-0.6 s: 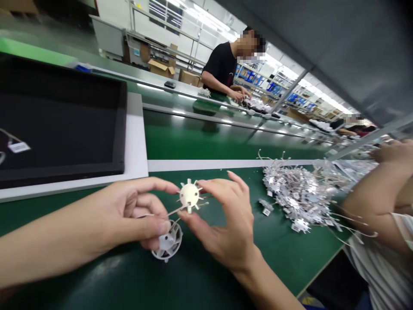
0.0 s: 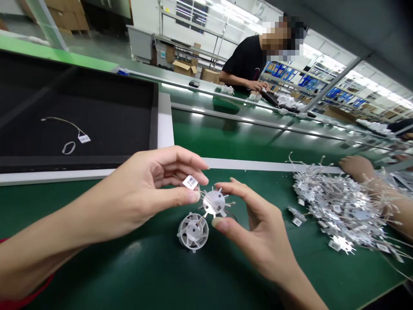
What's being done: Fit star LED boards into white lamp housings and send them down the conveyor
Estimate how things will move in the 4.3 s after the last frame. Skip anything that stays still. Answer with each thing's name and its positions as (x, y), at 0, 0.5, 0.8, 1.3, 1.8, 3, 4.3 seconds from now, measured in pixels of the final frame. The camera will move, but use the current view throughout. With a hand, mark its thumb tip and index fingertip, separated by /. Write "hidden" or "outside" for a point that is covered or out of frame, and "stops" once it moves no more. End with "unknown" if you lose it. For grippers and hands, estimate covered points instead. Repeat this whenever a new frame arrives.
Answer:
star LED board with wires and tag: (214, 202) (212, 210) (215, 220) (214, 213) (209, 209) (215, 200) (201, 229)
left hand: (207, 193)/(207, 174) (218, 207)/(217, 200) (232, 226)/(234, 192) (227, 203)/(225, 193) (229, 207)/(219, 213) (192, 253)/(199, 219) unknown
right hand: (206, 214)/(211, 191) (200, 227)/(205, 199) (202, 242)/(206, 202) (208, 236)/(210, 192) (210, 224)/(205, 207) (219, 204)/(229, 222) (198, 229)/(214, 237)

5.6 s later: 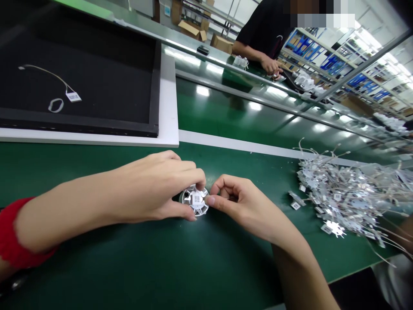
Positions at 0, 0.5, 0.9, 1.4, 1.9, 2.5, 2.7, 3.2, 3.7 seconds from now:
star LED board with wires and tag: (197, 200) (198, 199) (192, 188) (189, 181) (186, 188) (187, 183) (187, 186) (205, 172) (226, 109)
round white lamp housing: (195, 202) (196, 201) (192, 194) (190, 185) (185, 193) (185, 186) (184, 189) (203, 175) (224, 113)
left hand: (191, 214)/(191, 200) (186, 213)/(208, 194) (195, 205)/(204, 191) (193, 196)/(201, 188) (187, 174)/(196, 155) (181, 166)/(183, 163) (163, 188)/(165, 179) (163, 167)/(152, 165) (163, 153)/(152, 157)
right hand: (196, 199)/(212, 204) (210, 199)/(211, 213) (210, 197)/(202, 205) (208, 201)/(208, 181) (186, 214)/(194, 182) (189, 202)/(192, 170) (192, 201)/(192, 172) (207, 182)/(215, 166) (224, 111)/(232, 113)

